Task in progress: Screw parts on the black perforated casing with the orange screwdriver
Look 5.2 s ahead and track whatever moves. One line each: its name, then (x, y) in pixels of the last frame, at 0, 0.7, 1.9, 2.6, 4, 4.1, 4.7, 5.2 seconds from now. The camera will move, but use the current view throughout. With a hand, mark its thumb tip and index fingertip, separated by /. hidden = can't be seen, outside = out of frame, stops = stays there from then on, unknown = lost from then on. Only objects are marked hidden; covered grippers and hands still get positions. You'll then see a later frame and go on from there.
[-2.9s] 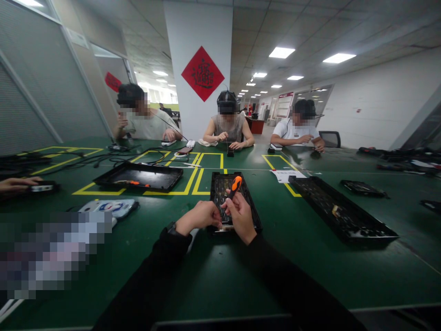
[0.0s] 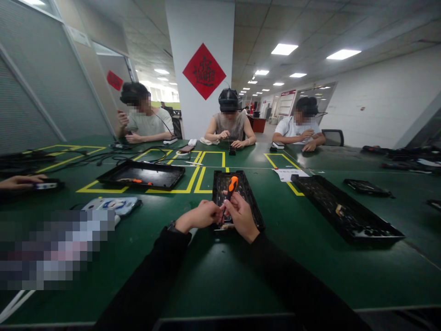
left hand: (217, 218)/(217, 223) (221, 208)/(221, 211) (213, 198)/(215, 194) stops

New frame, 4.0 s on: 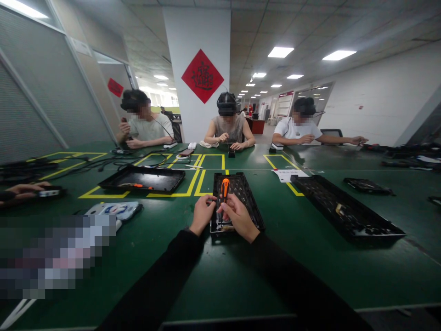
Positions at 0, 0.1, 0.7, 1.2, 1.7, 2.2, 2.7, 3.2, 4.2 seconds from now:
left hand: (213, 203)/(216, 199) (213, 203)/(216, 200) (213, 203)/(216, 200) (213, 203)/(216, 200) (213, 203)/(216, 200) (215, 200)/(218, 197) (222, 220)/(224, 219) (225, 223)/(223, 223) (224, 222)/(222, 222)

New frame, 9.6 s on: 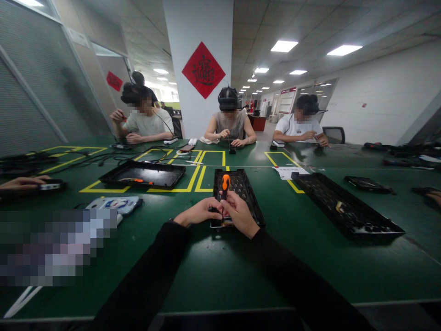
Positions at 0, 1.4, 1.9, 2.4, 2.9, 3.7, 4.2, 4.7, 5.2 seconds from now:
right hand: (223, 202)/(220, 195) (222, 202)/(219, 195) (223, 202)/(219, 196) (223, 202)/(220, 197) (226, 200)/(223, 194) (230, 197)/(227, 191) (230, 197)/(228, 191) (229, 198)/(227, 191) (226, 199)/(224, 195)

